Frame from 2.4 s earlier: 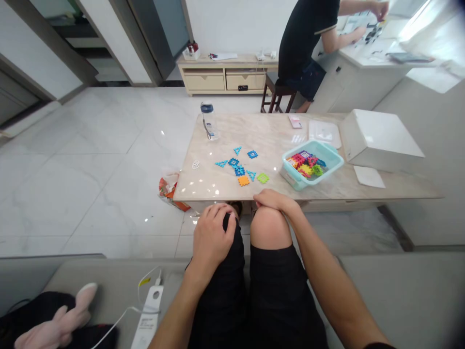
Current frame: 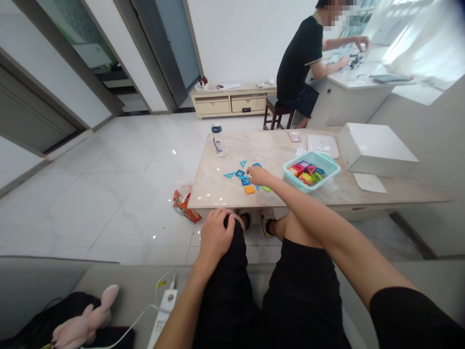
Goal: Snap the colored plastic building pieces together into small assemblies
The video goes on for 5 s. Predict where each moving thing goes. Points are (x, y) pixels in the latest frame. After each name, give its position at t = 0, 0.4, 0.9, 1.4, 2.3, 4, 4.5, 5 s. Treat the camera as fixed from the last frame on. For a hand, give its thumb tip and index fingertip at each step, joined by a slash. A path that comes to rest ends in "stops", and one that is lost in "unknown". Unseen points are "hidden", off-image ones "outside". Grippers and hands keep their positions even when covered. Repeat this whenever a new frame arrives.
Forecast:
blue square piece with round holes: (240, 174) (240, 174) (240, 174) (240, 174) (240, 174) (248, 169) (256, 176) (264, 183)
light blue triangle piece: hidden hidden (252, 173) (258, 174) (268, 176) stops

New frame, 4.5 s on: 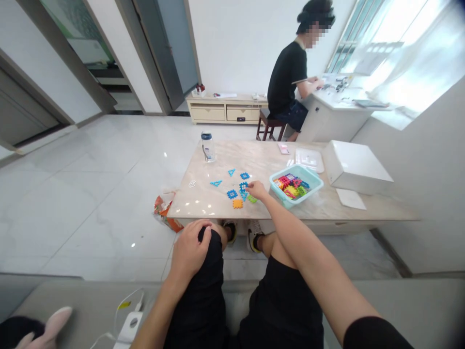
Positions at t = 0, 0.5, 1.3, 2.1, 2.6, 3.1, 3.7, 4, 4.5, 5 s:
blue square piece with round holes: (244, 185) (251, 192) hidden (245, 191) hidden hidden hidden hidden hidden (248, 178)
blue square building piece: (232, 194) (232, 194) (232, 194) (232, 194) (232, 194) (231, 193) (230, 192) (229, 191) (237, 184) (246, 176)
left hand: (211, 225)/(214, 224) (209, 224)/(213, 223) (209, 224)/(212, 223) (212, 225)/(215, 223) (208, 229)/(213, 226) (211, 225)/(214, 224) (215, 223)/(217, 223) (213, 225)/(217, 224) (212, 227)/(216, 225) (221, 230)/(225, 225)

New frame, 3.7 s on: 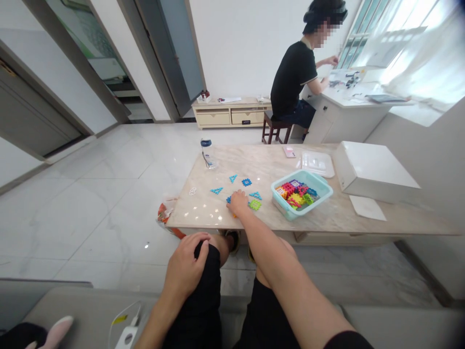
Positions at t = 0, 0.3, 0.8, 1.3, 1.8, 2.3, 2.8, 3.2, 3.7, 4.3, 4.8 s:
blue square piece with round holes: hidden hidden hidden (249, 187) (247, 181) (235, 185) (245, 182) (267, 195) (242, 195) (230, 198) (232, 201)
blue square building piece: (228, 202) (227, 202) (236, 194) (245, 186) (243, 181) (232, 185) (244, 186) (275, 199) (254, 194) (248, 197) (251, 194)
blue square window piece: (246, 182) (246, 182) (246, 182) (246, 182) (245, 183) (234, 186) (245, 185) (270, 198) (254, 197) (251, 196) (254, 193)
left hand: (206, 242)/(210, 240) (205, 243)/(210, 241) (203, 246)/(209, 242) (212, 249)/(217, 243) (187, 248)/(193, 242) (185, 249)/(192, 244) (212, 262)/(217, 253) (253, 206)/(252, 204) (249, 195)/(246, 194) (235, 197)/(232, 196) (238, 198)/(235, 197)

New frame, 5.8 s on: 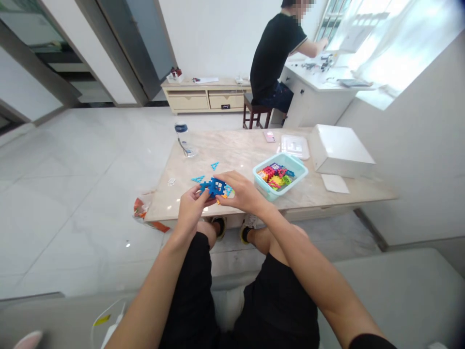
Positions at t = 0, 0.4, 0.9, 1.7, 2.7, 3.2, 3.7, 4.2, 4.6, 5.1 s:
blue square piece with round holes: (207, 188) (207, 191) (210, 193) (213, 195) stops
left hand: (217, 187)/(213, 187) (214, 189)/(211, 190) (210, 189)/(211, 191) (218, 190)/(218, 193) (212, 186)/(223, 194) (215, 188)/(225, 195) (213, 187)/(222, 191) (215, 190)/(221, 192) (213, 189)/(222, 195) (215, 192)/(223, 199)
right hand: (221, 197)/(213, 180) (221, 200)/(211, 182) (222, 200)/(213, 184) (216, 207)/(210, 186) (217, 204)/(212, 184) (217, 206)/(211, 186) (215, 205)/(211, 187) (213, 208)/(208, 186) stops

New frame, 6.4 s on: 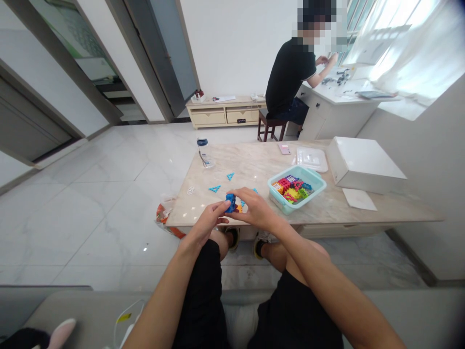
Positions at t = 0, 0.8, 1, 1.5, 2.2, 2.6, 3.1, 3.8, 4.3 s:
blue square piece with round holes: (230, 204) (232, 204) (233, 202) (227, 202) (227, 202) (227, 202) (226, 198) (269, 193) (300, 178)
blue square building piece: (232, 202) (234, 202) (235, 200) (231, 198) (231, 199) (230, 199) (228, 196) (270, 192) (301, 177)
blue square window piece: (232, 203) (234, 203) (235, 201) (232, 199) (231, 200) (230, 200) (228, 197) (270, 194) (301, 179)
left hand: (231, 201)/(237, 209) (235, 205)/(239, 207) (235, 203)/(234, 199) (233, 204)/(230, 203) (233, 204)/(230, 202) (232, 204)/(231, 204) (229, 199)/(229, 199) (243, 215)/(243, 213) (229, 238)/(232, 232)
right hand: (228, 215)/(225, 196) (231, 214)/(226, 196) (232, 211)/(228, 196) (230, 209)/(227, 194) (231, 210)/(225, 190) (231, 210)/(224, 190) (234, 198)/(232, 191) (270, 190)/(273, 194) (302, 175)/(304, 180)

